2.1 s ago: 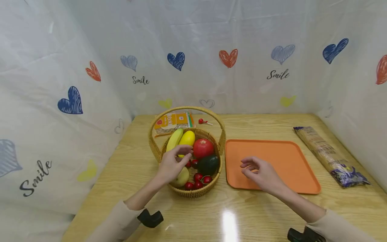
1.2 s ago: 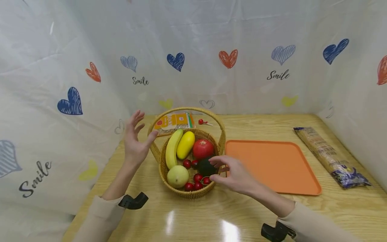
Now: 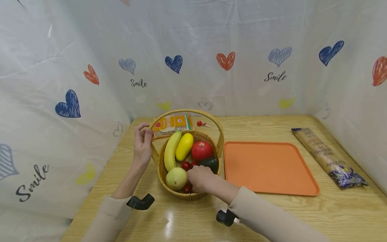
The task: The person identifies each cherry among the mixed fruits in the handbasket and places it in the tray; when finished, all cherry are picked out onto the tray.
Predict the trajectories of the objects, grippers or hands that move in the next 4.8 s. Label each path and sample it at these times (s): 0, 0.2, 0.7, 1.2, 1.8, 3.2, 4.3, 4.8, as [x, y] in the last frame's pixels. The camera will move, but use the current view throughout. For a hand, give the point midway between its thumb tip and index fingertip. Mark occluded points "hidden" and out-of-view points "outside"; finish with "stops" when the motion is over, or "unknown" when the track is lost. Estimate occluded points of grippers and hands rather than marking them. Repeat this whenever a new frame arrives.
red cherry: hidden hidden hidden [195, 183] [226, 153] [237, 152] hidden [236, 153]
right hand: [193, 189] [192, 190] [191, 191] [191, 185] [222, 154] [233, 151] [212, 167] [184, 181]

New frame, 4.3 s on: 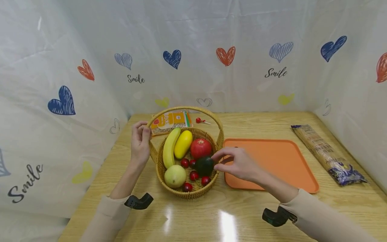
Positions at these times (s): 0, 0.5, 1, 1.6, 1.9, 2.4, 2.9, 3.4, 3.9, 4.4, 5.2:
red cherry: [187, 188] [187, 188] [188, 185] [188, 182] [188, 181] [195, 176] [235, 145] [262, 139] [258, 144] [251, 151] [250, 151]
right hand: [211, 165] [183, 180] [182, 189] [183, 193] [182, 190] [192, 179] [234, 146] [261, 137] [258, 142] [250, 150] [249, 142]

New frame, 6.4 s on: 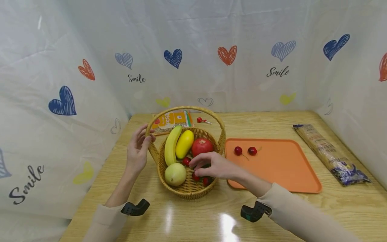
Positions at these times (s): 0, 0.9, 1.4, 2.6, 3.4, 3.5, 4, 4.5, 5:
red cherry: [196, 177] hidden hidden hidden [238, 149] [245, 145] [280, 141] [277, 147] [278, 150]
right hand: [191, 171] [186, 188] [192, 181] [193, 172] [236, 148] [243, 144] [278, 136] [275, 144] [275, 147]

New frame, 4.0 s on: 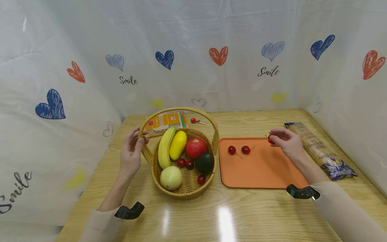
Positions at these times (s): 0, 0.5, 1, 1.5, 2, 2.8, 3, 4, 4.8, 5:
red cherry: [272, 139] [270, 146] [270, 148] stops
right hand: [270, 135] [268, 142] [267, 146] [268, 145] [262, 140] [214, 160] [197, 161] [172, 162] [175, 166] [173, 165]

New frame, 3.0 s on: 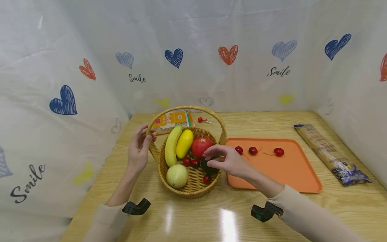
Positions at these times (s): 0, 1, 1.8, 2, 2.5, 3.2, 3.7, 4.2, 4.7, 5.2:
red cherry: [187, 161] hidden hidden [183, 159] [180, 154] [189, 159] [202, 158] [221, 156] [236, 159] [245, 165]
right hand: [204, 160] [178, 160] [181, 164] [179, 163] [176, 156] [185, 162] [198, 160] [217, 158] [232, 160] [241, 166]

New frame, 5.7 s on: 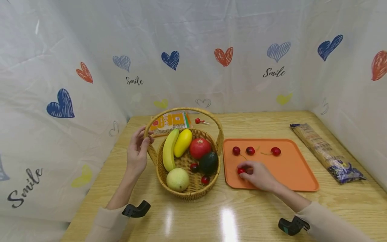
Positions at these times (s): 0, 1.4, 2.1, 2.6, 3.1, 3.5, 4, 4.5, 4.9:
right hand: [237, 174] [238, 158] [214, 158] [195, 161] [185, 161] [182, 160] [183, 163] [192, 171] [191, 171]

